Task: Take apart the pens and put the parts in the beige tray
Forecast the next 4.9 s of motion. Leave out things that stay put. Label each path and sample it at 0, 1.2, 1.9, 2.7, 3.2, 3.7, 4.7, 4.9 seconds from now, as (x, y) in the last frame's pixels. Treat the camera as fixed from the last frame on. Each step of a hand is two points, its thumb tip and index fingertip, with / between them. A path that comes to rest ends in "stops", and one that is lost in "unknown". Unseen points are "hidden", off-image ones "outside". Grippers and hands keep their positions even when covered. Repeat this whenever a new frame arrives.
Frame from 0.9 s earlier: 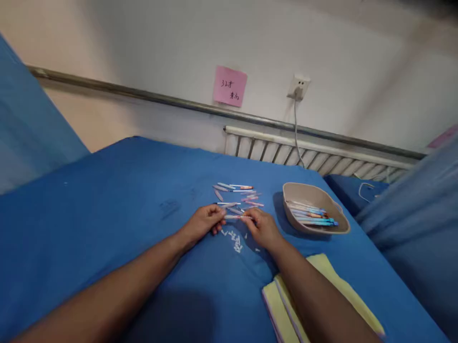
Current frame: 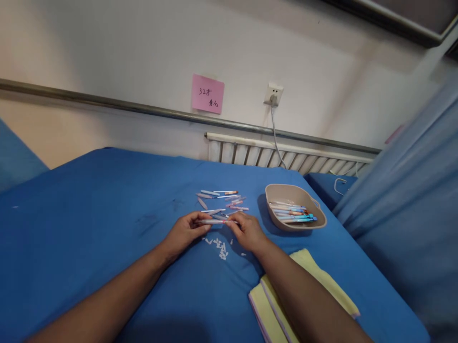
white pen refill: hidden (235, 223) (235, 223) (229, 223) (231, 224) (233, 224) (239, 211) (240, 209)
left hand: (213, 227)/(211, 221) (182, 214)/(180, 211) (188, 213)/(187, 212) (193, 220)/(195, 218) (194, 221)/(195, 219) (194, 221)/(195, 218) (209, 202)/(205, 200) (208, 203)/(203, 205)
right hand: (228, 223)/(228, 223) (277, 205)/(274, 204) (236, 222)/(235, 223) (235, 225)/(233, 224) (238, 227)/(233, 223) (238, 227)/(235, 225) (240, 213)/(240, 214) (241, 211)/(241, 213)

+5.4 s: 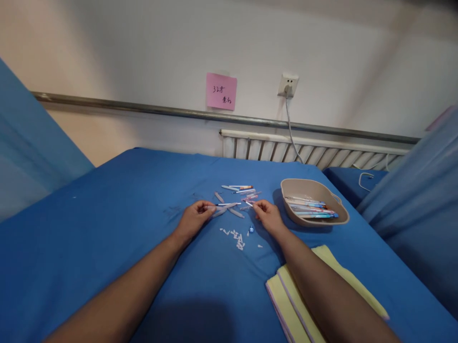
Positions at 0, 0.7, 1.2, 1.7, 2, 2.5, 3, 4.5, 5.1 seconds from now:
white pen refill: (250, 204) (242, 214) (241, 215) (242, 202) (234, 196) (229, 195) (229, 196) hidden (227, 209)
translucent pinkish lower pen barrel: (213, 208) (215, 212) (216, 212) (209, 199) (202, 192) (198, 191) (200, 192) (198, 192) (207, 202)
left hand: (218, 208)/(215, 208) (221, 212)/(219, 211) (221, 211)/(218, 213) (211, 201)/(206, 201) (206, 193)/(206, 194) (204, 193)/(203, 194) (205, 194)/(203, 194) (204, 194)/(203, 196) (214, 204)/(215, 202)
right hand: (253, 206)/(254, 210) (246, 213)/(247, 218) (246, 214)/(247, 219) (247, 204)/(244, 204) (238, 195)/(235, 196) (234, 196)/(232, 196) (234, 196)/(232, 196) (219, 197)/(213, 192) (227, 213)/(223, 208)

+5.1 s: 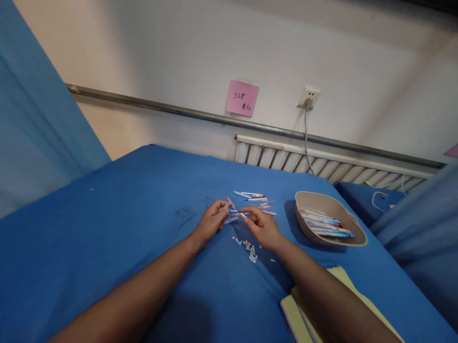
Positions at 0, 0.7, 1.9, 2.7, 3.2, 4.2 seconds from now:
white pen refill: (243, 215) (263, 226) (259, 234) (258, 238) (266, 249) (251, 210)
translucent pinkish lower pen barrel: (226, 207) (241, 230) (245, 230) (247, 236) (253, 248) (244, 229)
left hand: (231, 210)/(231, 207) (246, 225)/(248, 225) (246, 232)/(248, 230) (248, 237)/(251, 236) (261, 251)/(262, 255) (249, 225)/(253, 225)
right hand: (244, 220)/(239, 214) (265, 229)/(261, 224) (261, 237)/(257, 234) (260, 241)/(257, 240) (269, 219)/(258, 227) (273, 217)/(270, 212)

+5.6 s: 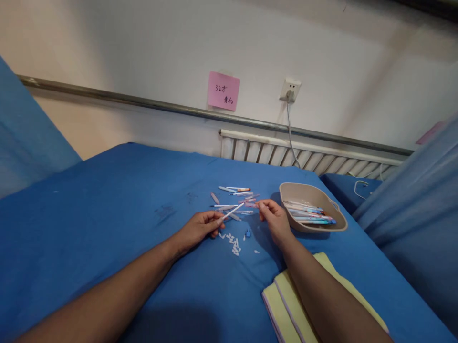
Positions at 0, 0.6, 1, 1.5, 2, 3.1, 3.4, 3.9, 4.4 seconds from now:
white pen refill: (235, 210) (238, 218) (236, 223) hidden hidden hidden hidden hidden hidden
translucent pinkish lower pen barrel: (223, 219) (223, 222) (224, 226) (220, 228) (222, 226) (219, 221) (221, 221) (230, 224) (235, 225)
pink upper pen barrel: (252, 205) (252, 216) (249, 222) (243, 228) (245, 225) (247, 222) (247, 222) (251, 220) (252, 215)
left hand: (226, 221)/(226, 222) (226, 225)/(230, 222) (228, 227)/(230, 227) (226, 230)/(227, 229) (227, 229)/(228, 228) (225, 224)/(223, 215) (225, 224)/(222, 221) (228, 230)/(224, 225) (232, 230)/(227, 234)
right hand: (262, 205)/(257, 206) (252, 214)/(250, 216) (245, 221)/(241, 221) (242, 229)/(238, 228) (241, 226)/(238, 227) (242, 224)/(240, 222) (243, 223)/(241, 222) (241, 224)/(244, 220) (242, 220)/(246, 220)

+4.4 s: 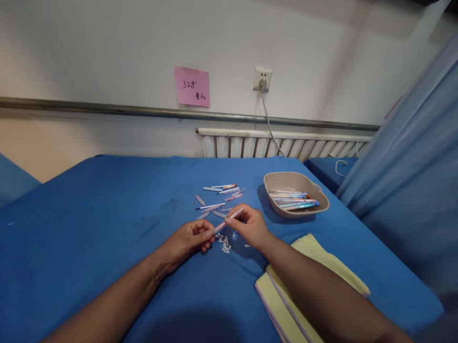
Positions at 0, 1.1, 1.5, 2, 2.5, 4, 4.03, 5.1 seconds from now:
pink upper pen barrel: (236, 213) (237, 218) (229, 220) (231, 215) (228, 221) hidden hidden hidden
left hand: (216, 232)/(213, 237) (216, 231)/(211, 228) (215, 231)/(211, 227) (212, 225)/(210, 225) (212, 224)/(209, 226) (196, 215)/(195, 215) (194, 214)/(193, 214) (194, 212)/(194, 210)
right hand: (225, 221)/(230, 220) (227, 219)/(229, 220) (233, 215)/(224, 217) (239, 208)/(222, 216) (228, 217)/(225, 219) (229, 202)/(227, 202) (231, 203)/(228, 203) (233, 216)/(228, 213)

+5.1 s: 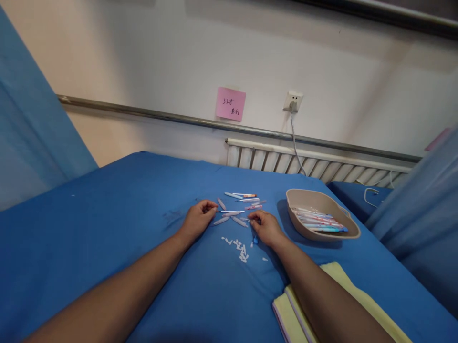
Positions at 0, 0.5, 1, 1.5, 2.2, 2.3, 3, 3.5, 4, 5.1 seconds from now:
white refill with blue tip: (232, 212) (232, 212) (232, 212) (232, 212) (232, 212) (235, 208) (250, 212) (248, 214) (249, 214) (244, 219)
translucent gray lower pen barrel: (221, 220) (223, 219) (221, 222) (224, 221) (224, 221) (224, 221) (224, 221) (222, 222) (227, 222) (233, 226)
clear upper pen barrel: (245, 219) (242, 224) (239, 226) (241, 227) (246, 229) (246, 229) (246, 229) (246, 229) (246, 229) hidden
left hand: (219, 209)/(218, 208) (225, 223)/(230, 216) (218, 223)/(226, 218) (214, 211)/(217, 207) (224, 213)/(226, 212) (224, 212)/(226, 211) (223, 212)/(227, 205) (219, 224)/(223, 218) (225, 223)/(224, 223) (233, 224)/(234, 226)
right hand: (252, 222)/(248, 218) (245, 228)/(240, 223) (245, 226)/(242, 224) (247, 224)/(245, 221) (247, 221)/(244, 219) (248, 219)/(245, 218) (258, 205)/(254, 209) (255, 208)/(251, 212) (256, 208)/(253, 211) (249, 213)/(244, 220)

